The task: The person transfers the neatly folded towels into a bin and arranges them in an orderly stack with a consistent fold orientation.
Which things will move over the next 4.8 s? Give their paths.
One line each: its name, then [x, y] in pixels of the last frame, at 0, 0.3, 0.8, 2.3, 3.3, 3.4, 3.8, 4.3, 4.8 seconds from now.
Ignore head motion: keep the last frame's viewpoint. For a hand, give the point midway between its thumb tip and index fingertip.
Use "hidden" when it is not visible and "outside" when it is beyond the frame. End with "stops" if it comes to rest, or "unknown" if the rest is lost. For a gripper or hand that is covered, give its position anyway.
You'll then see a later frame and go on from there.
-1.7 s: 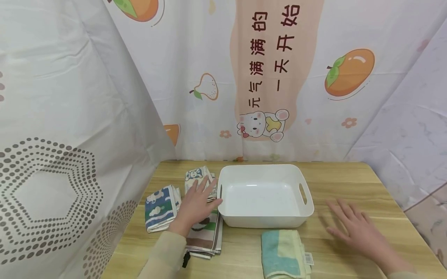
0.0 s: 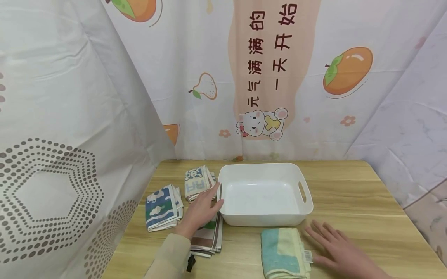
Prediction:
right hand: [309, 247] [306, 249] [304, 250] [296, 252] [289, 255] [288, 255] [288, 254] stops

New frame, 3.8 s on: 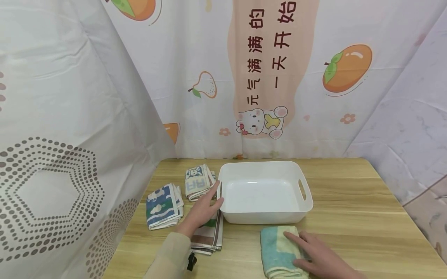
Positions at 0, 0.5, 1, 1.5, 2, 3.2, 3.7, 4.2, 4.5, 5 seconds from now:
teal and yellow folded towel: [282, 251] [281, 253] [281, 254] [279, 253] [276, 249] [274, 238] [274, 234] [275, 230] [275, 229] [276, 227]
right hand: [288, 251] [286, 251] [286, 248] [286, 246] [284, 242] [282, 236] [284, 231] [285, 229] [289, 229] [290, 227]

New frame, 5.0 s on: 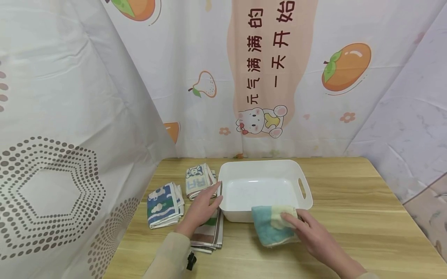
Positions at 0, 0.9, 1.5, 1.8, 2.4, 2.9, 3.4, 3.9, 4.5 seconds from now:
teal and yellow folded towel: [275, 225] [276, 219] [276, 214] [277, 210] [277, 207] [276, 206] [273, 205] [271, 202] [268, 198]
left hand: [219, 191] [225, 190] [241, 195] [249, 199] [260, 208] [262, 208] [263, 205] [260, 199] [256, 195]
right hand: [289, 225] [290, 220] [290, 215] [291, 213] [291, 209] [290, 207] [285, 206] stops

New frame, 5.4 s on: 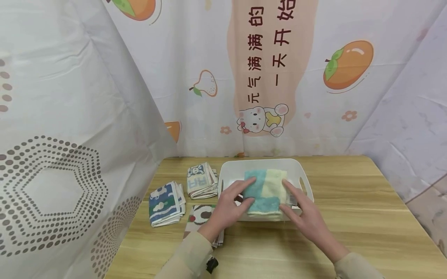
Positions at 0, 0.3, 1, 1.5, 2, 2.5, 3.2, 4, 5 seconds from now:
teal and yellow folded towel: [265, 193] [265, 190] [263, 183] [261, 180] [260, 175] [259, 173] [259, 171] [260, 176] [260, 183]
left hand: [254, 191] [254, 188] [251, 178] [247, 173] [246, 168] [246, 165] [246, 162] [247, 168] [249, 177]
right hand: [282, 196] [281, 193] [279, 183] [277, 178] [275, 172] [274, 168] [272, 164] [268, 169] [266, 178]

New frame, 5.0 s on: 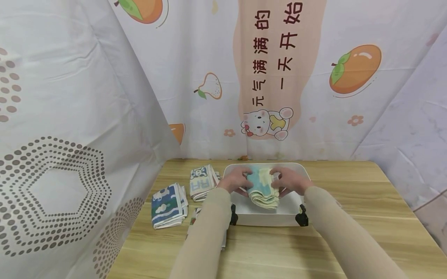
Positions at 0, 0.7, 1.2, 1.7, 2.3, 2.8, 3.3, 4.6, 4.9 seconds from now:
teal and yellow folded towel: [263, 187] [263, 192] [264, 194] stops
left hand: [252, 181] [254, 186] [255, 189] [252, 191] [248, 197] [247, 198] [249, 191] [236, 184] [226, 187]
right hand: [270, 181] [269, 187] [269, 191] [273, 195] [274, 196] [274, 197] [276, 194] [301, 177] [307, 174]

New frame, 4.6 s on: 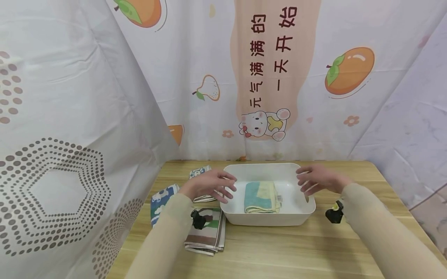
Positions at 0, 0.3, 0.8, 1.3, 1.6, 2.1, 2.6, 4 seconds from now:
left hand: [234, 184] [225, 187] [213, 193] [203, 199] [199, 201] [193, 203] [191, 206] [193, 213]
right hand: [298, 177] [304, 173] [308, 177] [307, 187] stops

